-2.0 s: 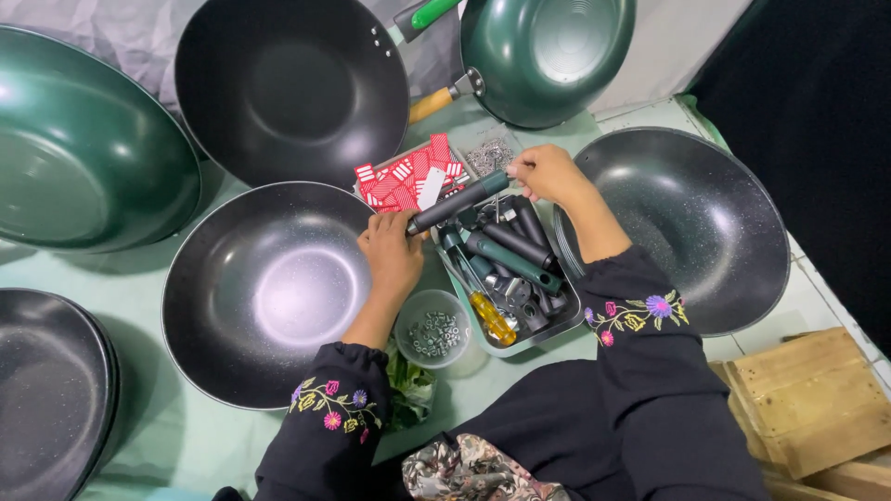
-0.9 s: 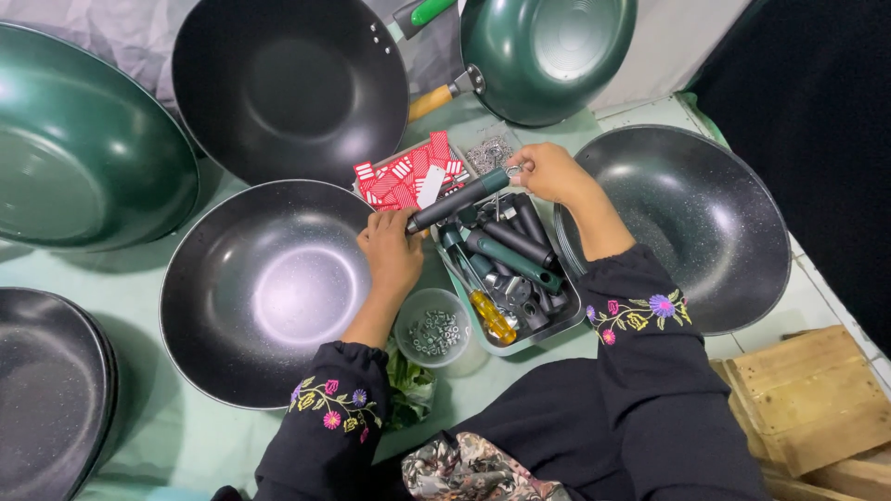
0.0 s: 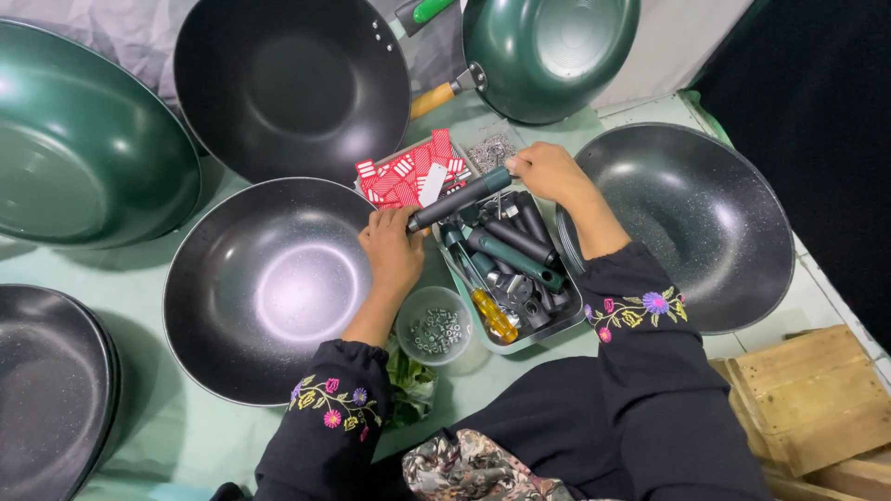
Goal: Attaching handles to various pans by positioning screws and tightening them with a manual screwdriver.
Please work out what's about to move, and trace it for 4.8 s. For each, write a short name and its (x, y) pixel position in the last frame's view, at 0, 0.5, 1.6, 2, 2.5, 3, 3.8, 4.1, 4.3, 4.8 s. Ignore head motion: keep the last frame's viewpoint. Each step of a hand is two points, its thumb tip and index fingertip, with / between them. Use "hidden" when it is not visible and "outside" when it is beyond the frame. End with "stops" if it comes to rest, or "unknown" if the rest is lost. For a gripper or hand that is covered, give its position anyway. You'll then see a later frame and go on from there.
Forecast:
metal hanging loop of pan handle: (514, 168) (512, 171) (501, 191) stops
left hand: (424, 234)/(417, 211) (424, 235)/(418, 211) (393, 330)/(396, 305) (384, 333)/(389, 307) (391, 337)/(394, 317) (392, 337)/(397, 320) (426, 177)/(424, 171) (438, 190)/(418, 178) (433, 192)/(416, 181) (432, 181)/(422, 178)
right hand: (508, 158)/(522, 174) (506, 156)/(522, 170) (423, 243)/(426, 237) (403, 297)/(410, 296) (409, 297)/(415, 298) (425, 276)/(430, 276) (488, 140)/(483, 145) (485, 141)/(480, 148) (486, 146)/(483, 152) (483, 139)/(474, 140)

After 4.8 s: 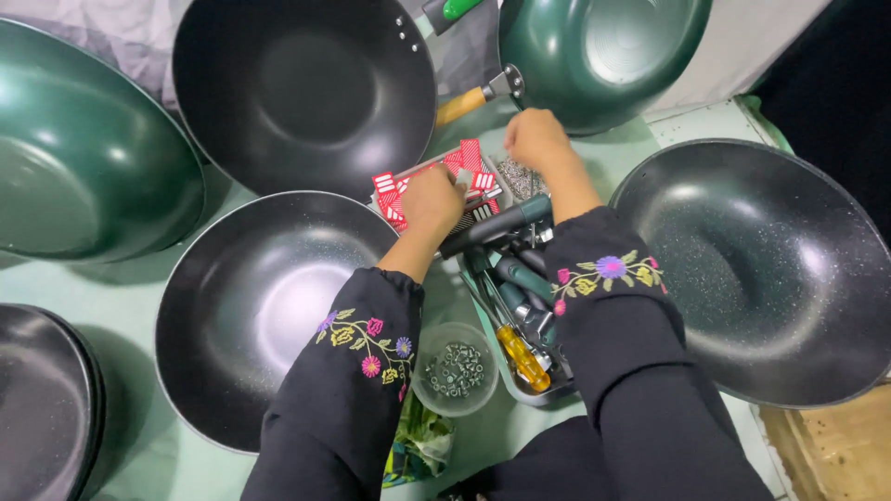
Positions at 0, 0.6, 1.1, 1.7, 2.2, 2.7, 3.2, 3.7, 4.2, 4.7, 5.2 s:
black-and-white striped tag with white back: (462, 182) (443, 196) (444, 192) (454, 191) (447, 201) (438, 221) (357, 377) (303, 417) (335, 427) (381, 446) (381, 465)
short silver ball chain: hidden (521, 137) (519, 177) (510, 157) (500, 135) (485, 149) (364, 310) (359, 392) (347, 435) (316, 458) (330, 461)
left hand: (461, 193)/(450, 189) (439, 196)/(432, 193) (445, 192)/(438, 194) (452, 189)/(446, 188) (443, 200)/(437, 199) (435, 212)/(431, 217) (362, 350)/(355, 353) (293, 409)/(286, 383) (325, 419)/(320, 390) (364, 430)/(366, 422) (364, 446)/(365, 439)
right hand: (516, 147)/(507, 148) (535, 109)/(523, 97) (521, 155)/(513, 160) (524, 159)/(524, 162) (521, 125)/(519, 125) (501, 122)/(500, 124) (367, 287)/(369, 281) (343, 368)/(338, 354) (333, 402)/(319, 394) (310, 436)/(302, 429) (313, 432)/(306, 424)

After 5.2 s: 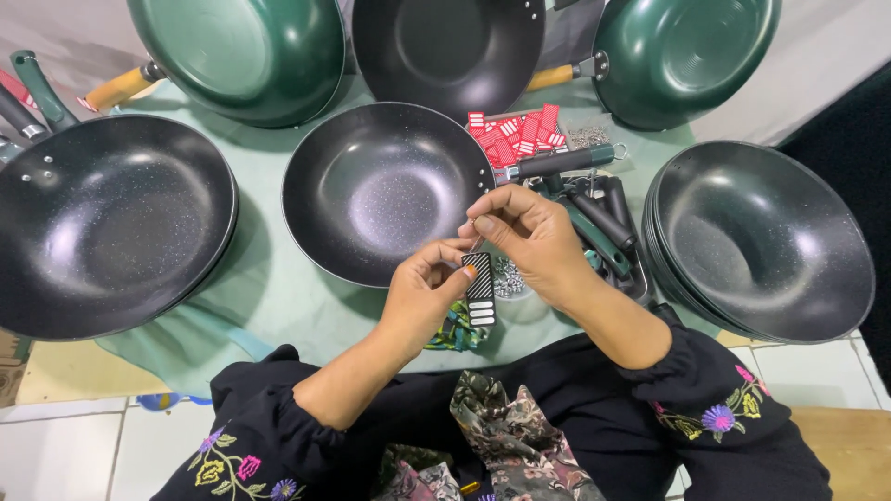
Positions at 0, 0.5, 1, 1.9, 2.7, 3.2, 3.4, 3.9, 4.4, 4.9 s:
black-and-white striped tag with white back: (479, 288) (485, 290) (471, 274) (460, 279) (462, 280) (470, 285) (469, 287) (451, 281) (441, 288) (439, 274)
short silver ball chain: (476, 244) (479, 248) (483, 238) (463, 247) (465, 243) (466, 247) (464, 245) (456, 245) (442, 247) (449, 241)
left hand: (471, 270)/(470, 268) (480, 279)/(480, 271) (456, 257)/(462, 254) (461, 255)/(447, 248) (458, 253)/(459, 241) (455, 252)/(455, 252) (451, 249)/(451, 253) (443, 240)/(445, 245) (426, 224)/(432, 227) (430, 228)/(433, 233)
right hand: (474, 216)/(467, 213) (484, 211)/(479, 207) (489, 213)/(486, 208) (471, 245)/(466, 246) (474, 246)/(462, 227) (474, 248)/(459, 223) (477, 234)/(459, 224) (461, 255)/(456, 254) (456, 264)/(454, 265) (454, 255)/(455, 262)

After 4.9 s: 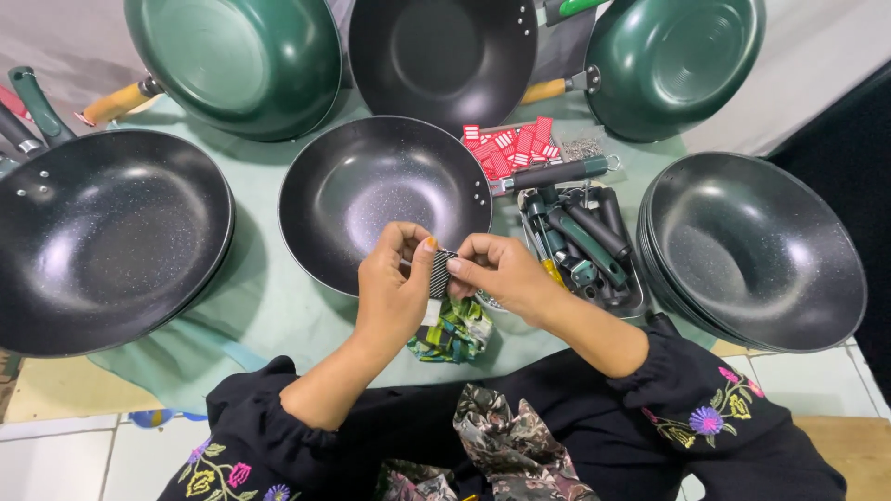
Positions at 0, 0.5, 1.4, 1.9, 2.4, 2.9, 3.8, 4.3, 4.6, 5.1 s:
black-and-white striped tag with white back: (436, 284) (434, 287) (453, 284) (448, 272) (442, 276) (451, 283) (454, 282) (456, 284) (452, 283) (449, 289)
short silver ball chain: (445, 252) (447, 251) (466, 258) (455, 246) (453, 249) (455, 257) (463, 265) (450, 253) stops
left hand: (426, 239)/(430, 244) (430, 243)/(430, 242) (452, 260)/(454, 262) (443, 250)/(442, 248) (443, 248)/(445, 247) (446, 252)/(444, 230) (459, 269)/(451, 253) (438, 256)/(443, 247) (447, 260)/(445, 246) (444, 261)/(442, 242)
right hand: (451, 265)/(452, 272) (462, 238)/(446, 252) (467, 233)/(459, 213) (464, 234)/(460, 229) (457, 240)/(456, 233) (463, 250)/(459, 242) (466, 247)/(459, 255) (461, 252)/(456, 242) (462, 250)/(458, 237) (458, 250)/(450, 246)

